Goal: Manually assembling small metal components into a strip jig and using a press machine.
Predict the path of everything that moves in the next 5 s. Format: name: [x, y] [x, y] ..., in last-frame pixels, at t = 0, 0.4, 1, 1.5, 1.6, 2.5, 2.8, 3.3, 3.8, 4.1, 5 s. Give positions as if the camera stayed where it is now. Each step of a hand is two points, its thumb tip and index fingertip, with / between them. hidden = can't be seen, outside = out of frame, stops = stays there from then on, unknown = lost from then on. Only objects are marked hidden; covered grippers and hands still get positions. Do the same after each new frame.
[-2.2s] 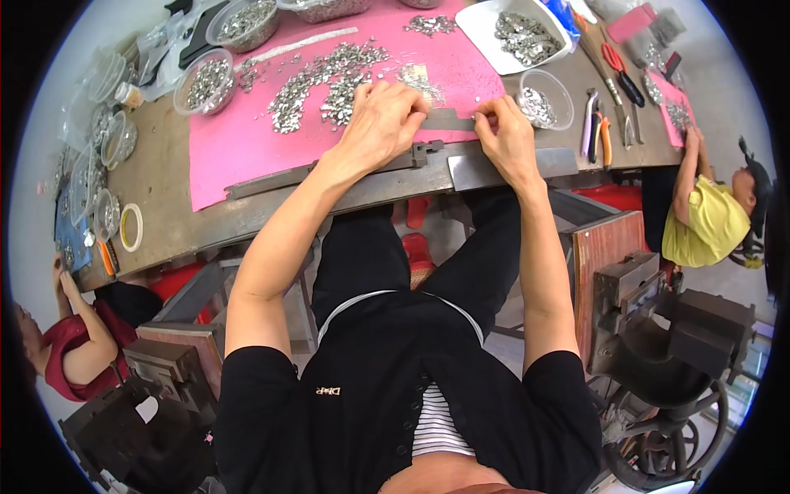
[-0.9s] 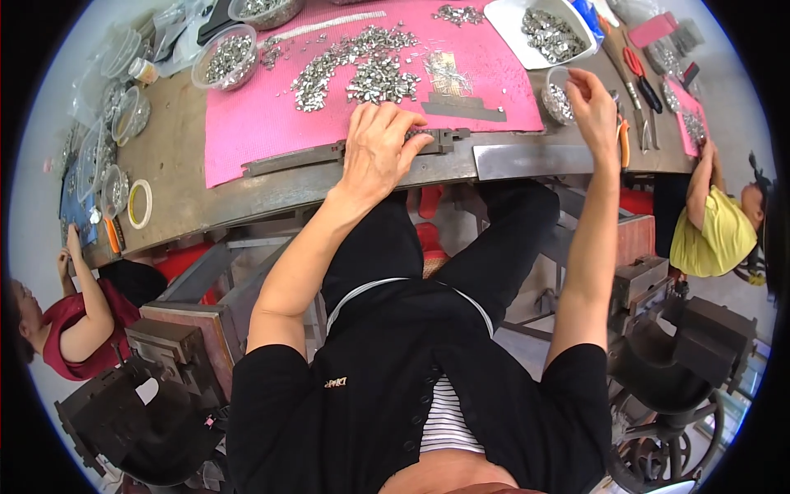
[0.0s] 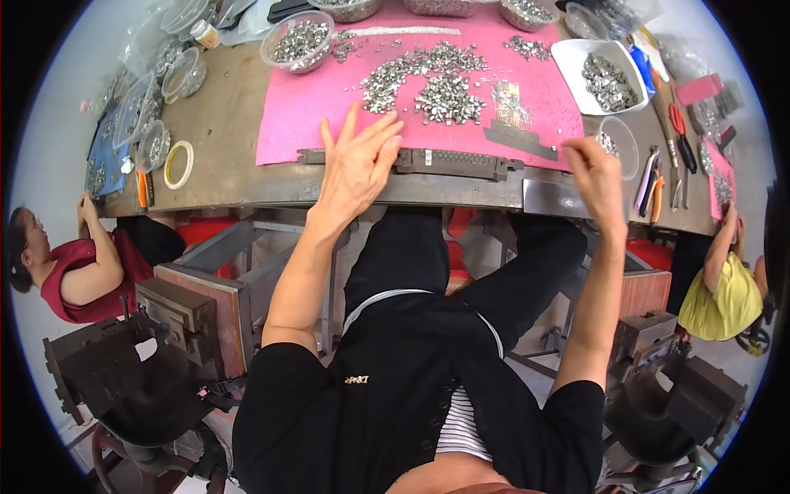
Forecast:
left hand: [395, 141]/[394, 121] [389, 124]/[385, 120] [382, 124]/[378, 121] [389, 124]/[384, 119] [387, 124]/[383, 120] [431, 158]/[429, 152] [430, 157]/[430, 151] [388, 120]/[386, 113] [395, 117]/[393, 113] [407, 125]/[406, 121] [413, 135]/[396, 100]
right hand: [570, 148]/[570, 143] [535, 153]/[540, 147] [531, 148]/[532, 142] [524, 149]/[527, 147] [509, 156]/[514, 152] [501, 165]/[500, 157] [494, 165]/[498, 157] [434, 123]/[430, 116] [414, 107]/[415, 104] [430, 113]/[434, 109] [475, 137]/[474, 132]

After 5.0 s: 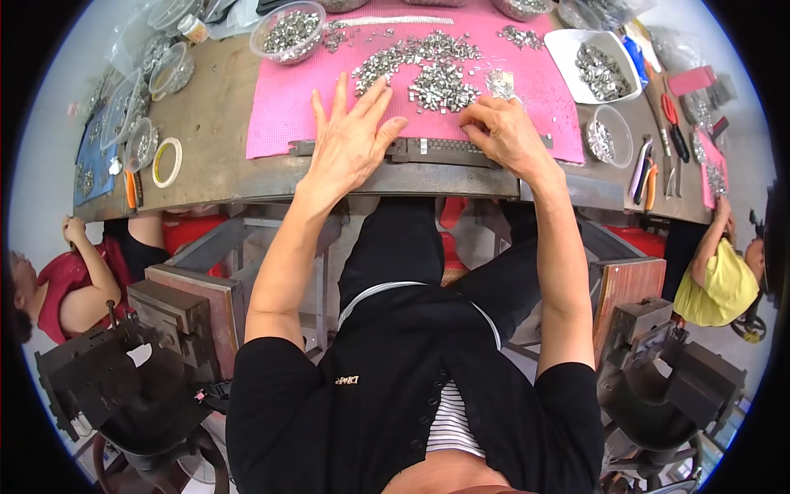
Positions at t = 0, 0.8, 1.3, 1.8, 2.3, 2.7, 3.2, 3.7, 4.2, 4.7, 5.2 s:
left hand: [406, 124]/[387, 89] [418, 143]/[407, 112] [374, 112]/[371, 105] [374, 108]/[370, 104] [376, 110]/[371, 104] [376, 109]/[374, 103] [371, 106]/[370, 102] [372, 111]/[370, 107] [381, 112]/[381, 109] [449, 149]/[449, 140] [392, 103]/[391, 97]
right hand: [468, 125]/[467, 120] [477, 123]/[479, 117] [477, 131]/[481, 127] [452, 152]/[453, 146] [397, 107]/[400, 102] [406, 106]/[408, 103] [460, 150]/[458, 143] [410, 118]/[406, 111] [420, 108]/[425, 104] [464, 150]/[468, 143] [470, 152]/[468, 145]

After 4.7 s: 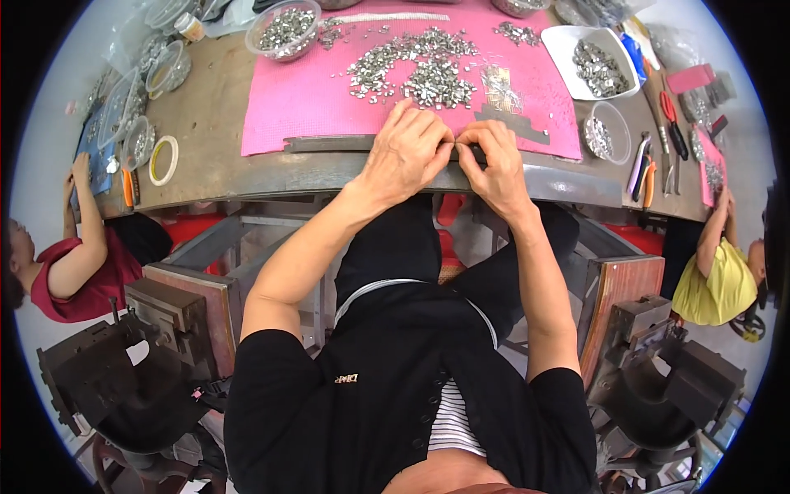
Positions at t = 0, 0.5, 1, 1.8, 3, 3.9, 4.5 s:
long dark metal strip: [336, 143] [336, 143] [336, 143] [336, 143] [311, 150] [326, 144] [326, 144]
left hand: [446, 146]/[446, 137] [388, 99]/[387, 94] [392, 103]/[391, 98] [450, 143]/[448, 137] [394, 168]/[381, 151] [445, 147]/[442, 116] [433, 116]/[427, 109]
right hand: [461, 147]/[464, 140] [466, 148]/[465, 142] [504, 141]/[504, 133] [503, 140]/[505, 133] [491, 171]/[506, 158] [467, 115]/[469, 107] [456, 116]/[459, 109]

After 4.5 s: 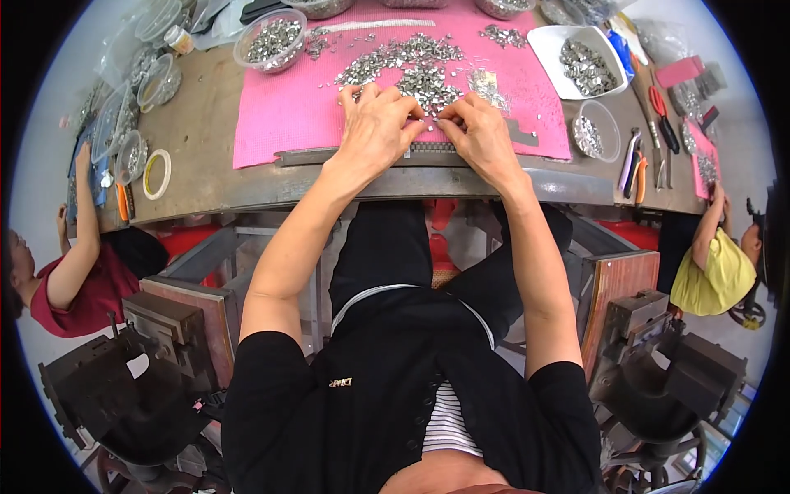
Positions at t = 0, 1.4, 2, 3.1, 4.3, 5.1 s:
left hand: [419, 122]/[414, 116] [409, 151]/[406, 141] [420, 145]/[416, 133] [410, 148]/[408, 125] [396, 119]/[390, 117] [440, 148]/[437, 141]
right hand: [443, 121]/[445, 114] [429, 150]/[430, 140] [435, 121]/[436, 117] [448, 125]/[448, 120] [445, 136]/[444, 131] [452, 126]/[457, 124]

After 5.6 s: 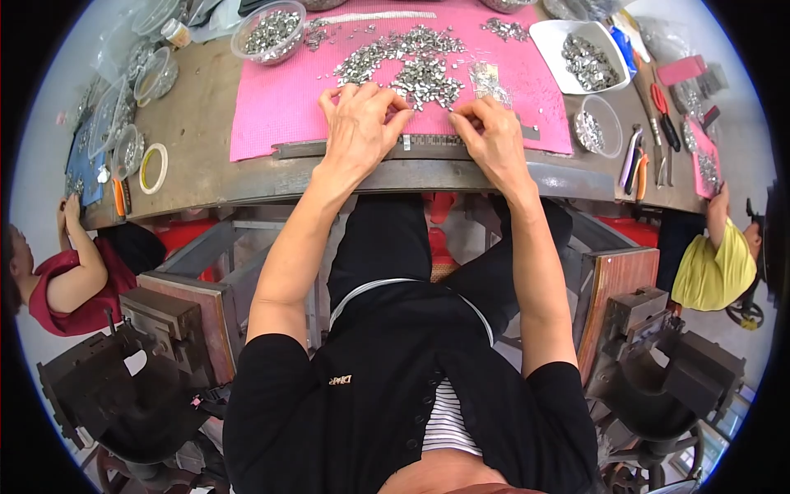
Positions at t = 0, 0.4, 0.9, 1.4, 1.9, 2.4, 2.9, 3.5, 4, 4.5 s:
dark slotted metal jig: [433, 146] [433, 146] [433, 146] [433, 146] [433, 146] [433, 146] [438, 147] [436, 149] [436, 144] [472, 149]
long dark metal strip: [309, 149] [309, 149] [309, 149] [309, 149] [309, 149] [309, 149] [309, 149] [333, 148] [332, 149] hidden
left hand: [407, 112]/[400, 106] [409, 116]/[403, 110] [443, 132]/[436, 126] [452, 142]/[451, 134] [449, 141]/[446, 135] [449, 137]/[447, 128] [394, 138]/[389, 130] [310, 158]/[298, 134] [297, 160]/[290, 138] [454, 156]/[461, 126]
right hand: [450, 121]/[456, 120] [458, 117]/[465, 115] [455, 110]/[452, 103] [459, 107]/[460, 102] [450, 99]/[454, 94] [468, 133]/[472, 129] [465, 136]/[465, 131] [461, 145]/[463, 136] [476, 138]/[471, 128] [497, 142]/[502, 132]

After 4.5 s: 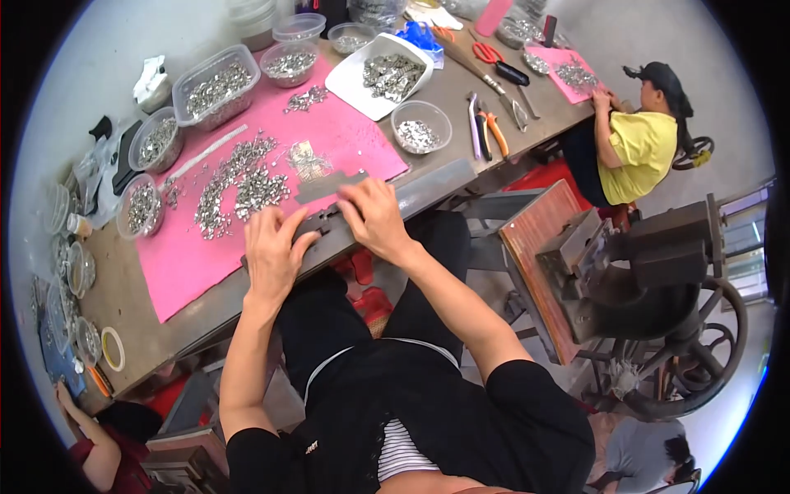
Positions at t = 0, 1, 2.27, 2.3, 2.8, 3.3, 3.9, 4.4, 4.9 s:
dark slotted metal jig: [309, 227] [286, 244] stops
small silver metal piece: hidden [304, 102] [331, 195] [327, 205] [312, 219] hidden hidden hidden hidden
left hand: [312, 235]/[302, 208] [306, 244]/[290, 223] [305, 243]/[294, 219] [304, 243]/[294, 218] [305, 242]/[295, 215] [306, 244]/[296, 218] [266, 145]/[262, 135] [254, 135]/[251, 133] [293, 207]/[292, 199]
right hand: [341, 201]/[340, 190] [304, 110]/[310, 108] [338, 195]/[335, 191] [334, 201]/[331, 197] [321, 219]/[316, 214] [325, 229]/[317, 218] [288, 145]/[289, 137] [286, 138]/[291, 133] [286, 136]/[290, 131]

